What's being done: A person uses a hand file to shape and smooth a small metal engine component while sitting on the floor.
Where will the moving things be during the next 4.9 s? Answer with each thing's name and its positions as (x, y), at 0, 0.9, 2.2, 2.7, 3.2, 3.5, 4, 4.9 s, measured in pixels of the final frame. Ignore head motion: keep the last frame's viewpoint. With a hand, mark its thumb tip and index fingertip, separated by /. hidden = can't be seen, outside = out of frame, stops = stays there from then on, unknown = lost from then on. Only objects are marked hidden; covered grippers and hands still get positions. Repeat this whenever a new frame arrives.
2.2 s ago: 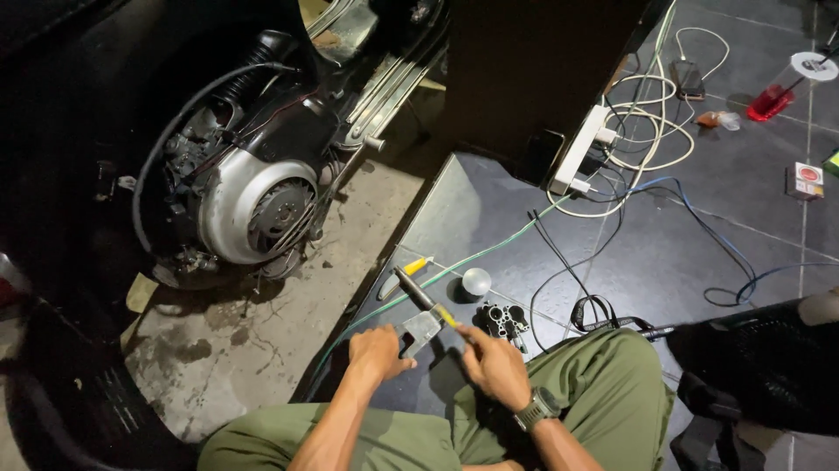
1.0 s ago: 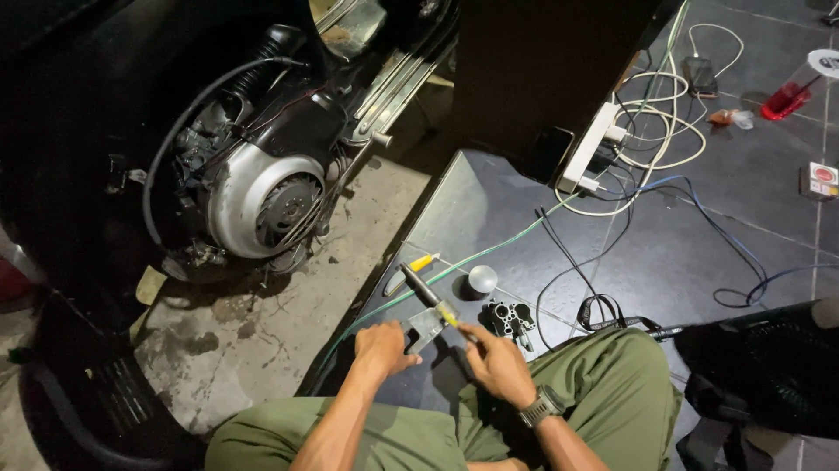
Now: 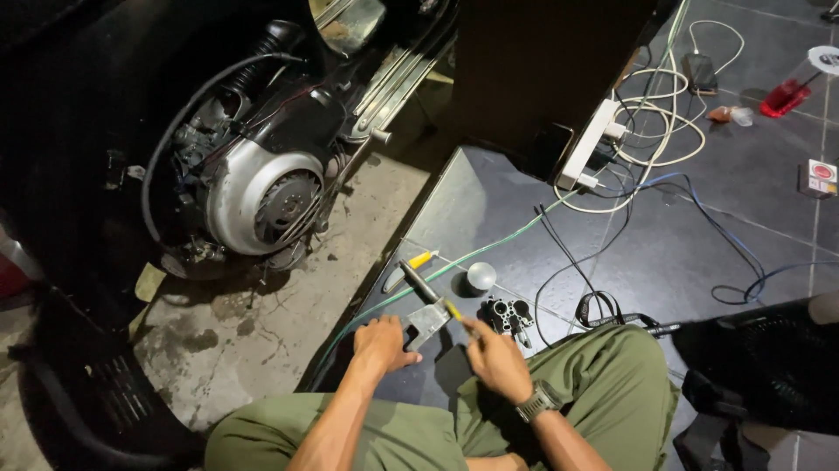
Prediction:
yellow hand file: (454, 311) (459, 313) (445, 325) (453, 322) (447, 322) (452, 319) (444, 322) (436, 325)
right hand: (474, 345)/(465, 322) (474, 346)/(465, 324) (473, 350)/(457, 338) (477, 349)/(465, 337) (472, 345)/(459, 334) (476, 342)/(463, 331) (470, 344)/(455, 333) (462, 348)/(447, 336)

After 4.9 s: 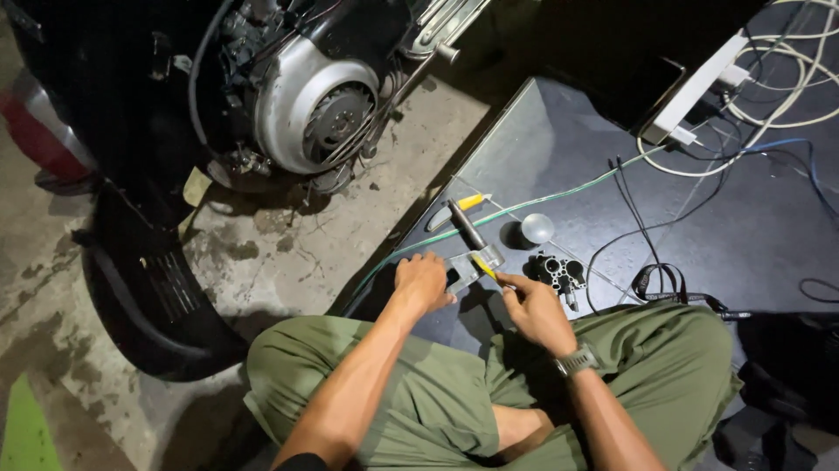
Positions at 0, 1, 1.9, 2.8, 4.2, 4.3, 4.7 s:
yellow hand file: (485, 267) (487, 253) (487, 253) (490, 259) (505, 266) stops
right hand: (509, 294)/(495, 280) (507, 282)/(496, 269) (505, 288)/(499, 266) (510, 291)/(504, 270) (522, 295)/(522, 279) stops

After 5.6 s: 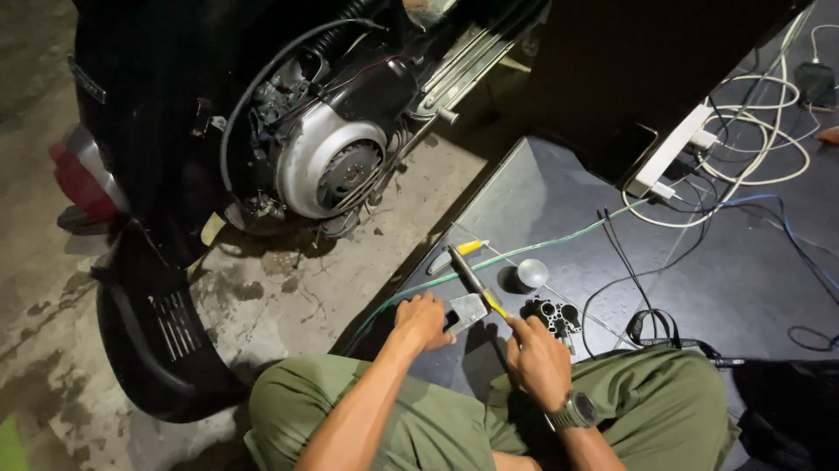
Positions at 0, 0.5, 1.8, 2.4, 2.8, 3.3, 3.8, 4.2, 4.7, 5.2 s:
yellow hand file: (496, 304) (495, 297) (495, 304) (493, 297) (498, 298) (489, 315) (483, 306) (484, 305) (486, 301) (484, 317)
left hand: (448, 338)/(434, 313) (448, 337)/(435, 311) (430, 319)/(430, 312) stops
right hand: (513, 338)/(512, 319) (512, 329)/(508, 310) (511, 339)/(507, 317) (514, 331)/(509, 310) (515, 331)/(511, 312) (508, 348)/(504, 327) (502, 339)/(496, 320) (504, 335)/(497, 317) (506, 332)/(500, 312) (501, 350)/(496, 330)

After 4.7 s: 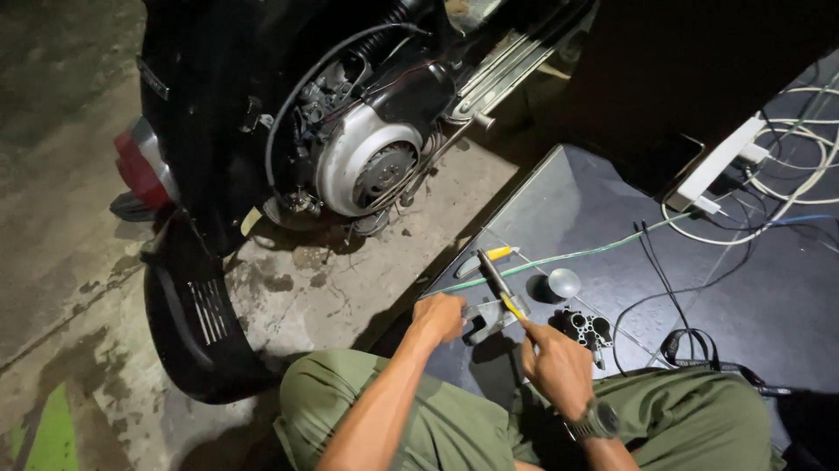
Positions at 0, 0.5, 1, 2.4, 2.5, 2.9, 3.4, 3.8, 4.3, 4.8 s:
yellow hand file: (513, 307) (509, 324) (504, 311) (521, 318) (517, 302) (521, 307) (527, 314) (526, 319) (513, 312) (506, 309)
right hand: (532, 341)/(526, 320) (526, 359)/(521, 338) (522, 346)/(518, 325) (534, 357)/(533, 334) (530, 345)/(528, 321) (534, 343)/(533, 321) (543, 353)/(543, 333) (546, 357)/(541, 337) (529, 350)/(527, 330) (525, 344)/(520, 326)

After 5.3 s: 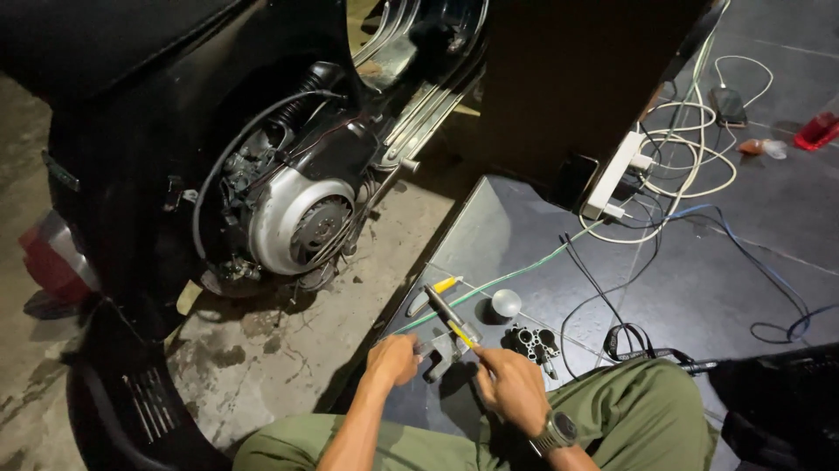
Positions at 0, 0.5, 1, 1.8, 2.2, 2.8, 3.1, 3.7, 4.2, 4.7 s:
yellow hand file: (463, 335) (469, 342) (463, 345) (466, 350) (465, 354) (453, 336) (462, 348) (457, 336) stops
right hand: (484, 369)/(478, 350) (491, 371)/(484, 357) (484, 377)/(478, 360) (490, 382)/(482, 364) (489, 390)/(479, 365) (476, 373)/(465, 348) (485, 388)/(477, 359) (480, 372)/(472, 346) stops

